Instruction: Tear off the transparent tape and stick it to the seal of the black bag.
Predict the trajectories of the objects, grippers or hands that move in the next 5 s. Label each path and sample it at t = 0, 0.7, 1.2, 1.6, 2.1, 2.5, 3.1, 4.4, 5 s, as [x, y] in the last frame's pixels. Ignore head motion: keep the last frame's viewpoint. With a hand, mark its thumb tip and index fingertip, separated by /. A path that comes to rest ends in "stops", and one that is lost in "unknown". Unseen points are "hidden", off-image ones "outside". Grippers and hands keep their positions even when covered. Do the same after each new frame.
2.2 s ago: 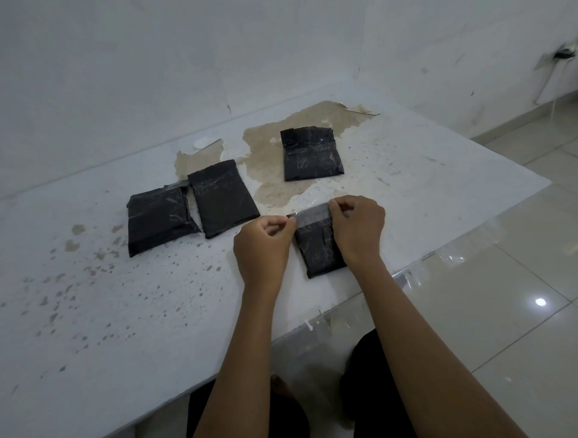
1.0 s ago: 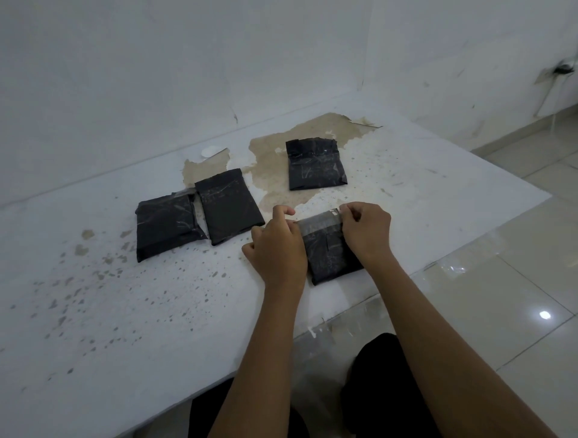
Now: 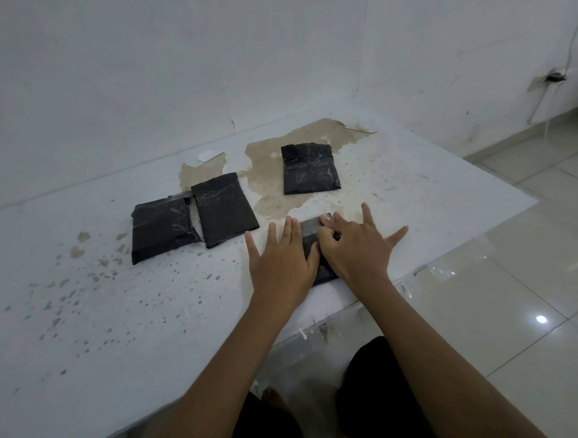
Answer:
small black plastic bag: [322, 251] [312, 237] [301, 235] [294, 234] [299, 231] [301, 224] [298, 234] [303, 232] [307, 247]
strip of transparent tape: [311, 226] [308, 204] [296, 196] [284, 191] [290, 186] [294, 179] [292, 195] [308, 204] [292, 225]
left hand: [315, 241]/[294, 213] [301, 209]/[285, 207] [273, 205]/[277, 201] [263, 206]/[272, 204] [264, 200]/[273, 195] [262, 193]/[267, 183] [255, 201]/[270, 193] [305, 185]/[308, 191] [323, 190]/[325, 192]
right hand: [331, 227]/[328, 214] [316, 207]/[324, 201] [320, 202]/[309, 201] [315, 200]/[300, 194] [327, 178]/[299, 194] [324, 177]/[296, 190] [318, 187]/[292, 198] [314, 203]/[306, 189] [315, 207]/[302, 215]

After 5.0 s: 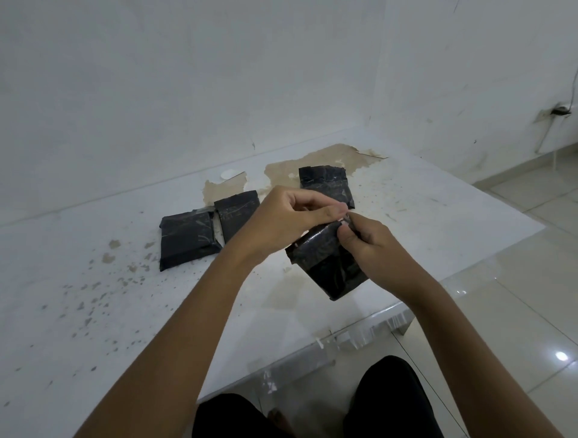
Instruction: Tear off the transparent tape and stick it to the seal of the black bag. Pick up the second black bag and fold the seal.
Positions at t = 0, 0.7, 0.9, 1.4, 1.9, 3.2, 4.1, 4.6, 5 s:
small black plastic bag: [329, 258] [333, 251] [332, 259] [341, 267] [330, 260] [320, 246] [384, 183] stops
strip of transparent tape: [315, 238] [336, 212] [328, 221] [341, 232] [328, 226] [307, 217] [379, 172] [373, 173] [373, 173]
left hand: [345, 207]/[346, 209] [331, 206]/[329, 198] [319, 212]/[316, 199] [306, 220]/[321, 204] [308, 225]/[318, 218] [295, 229]/[293, 212] [326, 252]/[332, 239] [326, 251]/[331, 238] [303, 193]/[298, 192]
right hand: [336, 222]/[325, 229] [344, 200]/[325, 219] [337, 209]/[333, 239] [364, 220]/[351, 245] [356, 230]/[330, 232] [354, 222]/[352, 215] [372, 199]/[389, 196] [352, 213]/[358, 198] [348, 229]/[352, 233]

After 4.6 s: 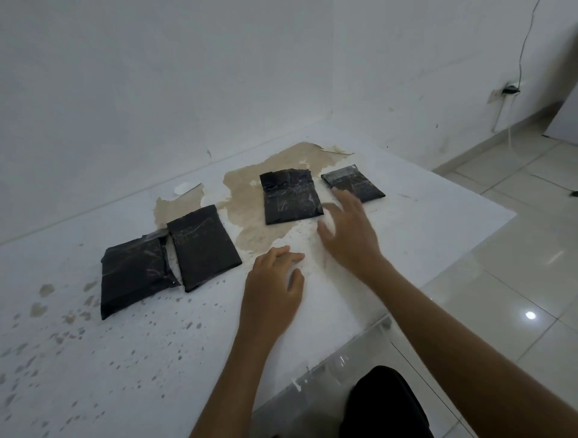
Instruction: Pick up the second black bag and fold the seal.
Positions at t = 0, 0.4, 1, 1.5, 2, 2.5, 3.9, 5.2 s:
black plastic bag: [291, 196] [291, 196] [292, 206] [288, 249] [270, 302] [273, 302] [272, 312] [277, 311]
left hand: [296, 269]/[301, 253] [265, 204]/[260, 203] [272, 218]/[262, 208] [272, 251]/[273, 242] [238, 258]/[248, 263] [237, 256]/[246, 258] [215, 268]/[238, 267] [248, 263]/[247, 264]
right hand: [320, 221]/[326, 204] [318, 239]/[323, 243] [315, 239]/[321, 244] [305, 230]/[299, 231] [282, 263]/[278, 271] [291, 248]/[280, 269] [290, 262]/[282, 265] [297, 258]/[290, 270]

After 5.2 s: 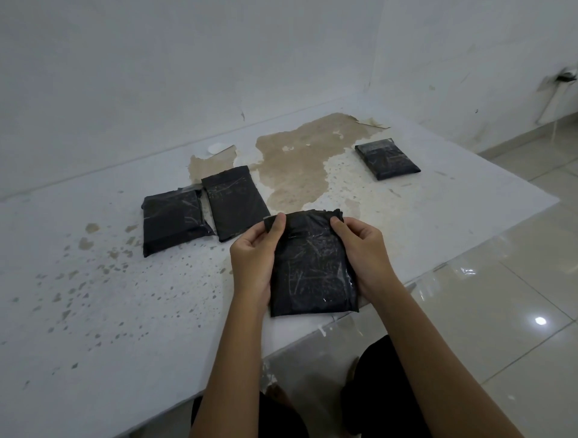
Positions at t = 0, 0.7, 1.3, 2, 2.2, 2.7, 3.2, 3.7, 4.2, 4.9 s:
black plastic bag: [310, 263] [310, 263] [317, 273] [323, 254] [323, 258] [325, 256] stops
left hand: [285, 217]/[281, 221] [288, 219]/[283, 221] [290, 228]/[291, 237] [300, 230]/[290, 212] [300, 235]/[303, 232] [318, 261]/[310, 234] [312, 231]/[301, 241] [300, 235]/[288, 220] [289, 234]/[290, 227] [333, 269]/[320, 236]
right hand: [331, 218]/[322, 229] [318, 219]/[315, 223] [321, 232]/[332, 231] [330, 225]/[333, 206] [332, 240]/[329, 229] [330, 245]/[328, 242] [317, 233]/[334, 247] [338, 229]/[352, 226] [344, 227]/[345, 231] [336, 251]/[351, 246]

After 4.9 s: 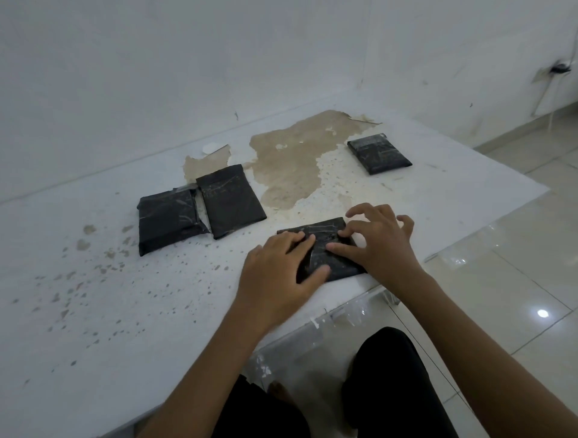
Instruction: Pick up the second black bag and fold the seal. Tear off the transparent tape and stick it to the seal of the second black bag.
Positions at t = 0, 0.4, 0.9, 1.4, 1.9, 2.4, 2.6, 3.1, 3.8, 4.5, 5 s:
black plastic bag: [321, 251] [322, 251] [320, 252] [320, 254] [321, 253] [323, 251] [321, 250] [319, 256] [342, 232] stops
strip of transparent tape: hidden hidden hidden hidden hidden [471, 249] [471, 249] [471, 249] [395, 287] [383, 297] [384, 296]
left hand: [324, 262]/[311, 230] [331, 268]/[313, 230] [326, 275]/[293, 234] [299, 215]/[282, 228] [304, 237]/[309, 209] [346, 270]/[326, 222] [337, 272]/[319, 227] [303, 277]/[297, 239] [335, 253]/[316, 218] stops
right hand: [328, 244]/[343, 240] [339, 240]/[336, 231] [345, 240]/[342, 237] [344, 242]/[343, 238] [343, 244]/[344, 238] [341, 238]/[340, 233] [343, 239]/[343, 231] [344, 236]/[342, 227] [448, 239]/[446, 243] [423, 264]/[429, 275] [427, 261]/[430, 272]

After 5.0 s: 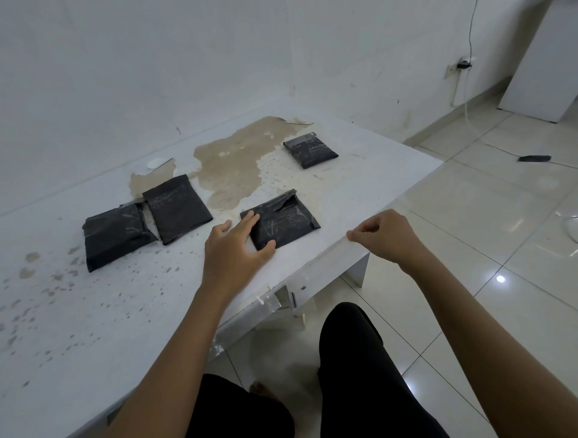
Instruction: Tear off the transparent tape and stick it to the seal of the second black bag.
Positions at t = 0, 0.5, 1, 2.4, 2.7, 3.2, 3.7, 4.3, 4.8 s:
strip of transparent tape: [321, 269] [315, 261] [304, 223] [234, 162] [240, 155] [246, 175] [257, 189] [264, 205] [266, 206]
left hand: [273, 239]/[255, 210] [273, 239]/[255, 210] [273, 240]/[255, 210] [212, 173]/[256, 195] [219, 174]/[251, 188] [210, 184]/[213, 191] [222, 195]/[223, 199] [229, 207]/[236, 212] [234, 211]/[243, 222]
right hand: [349, 232]/[353, 241] [332, 224]/[338, 230] [307, 204]/[310, 209] [238, 133]/[231, 144] [241, 128]/[232, 136] [275, 154]/[275, 164] [287, 166]/[285, 175] [293, 182]/[292, 192] [297, 177]/[296, 185]

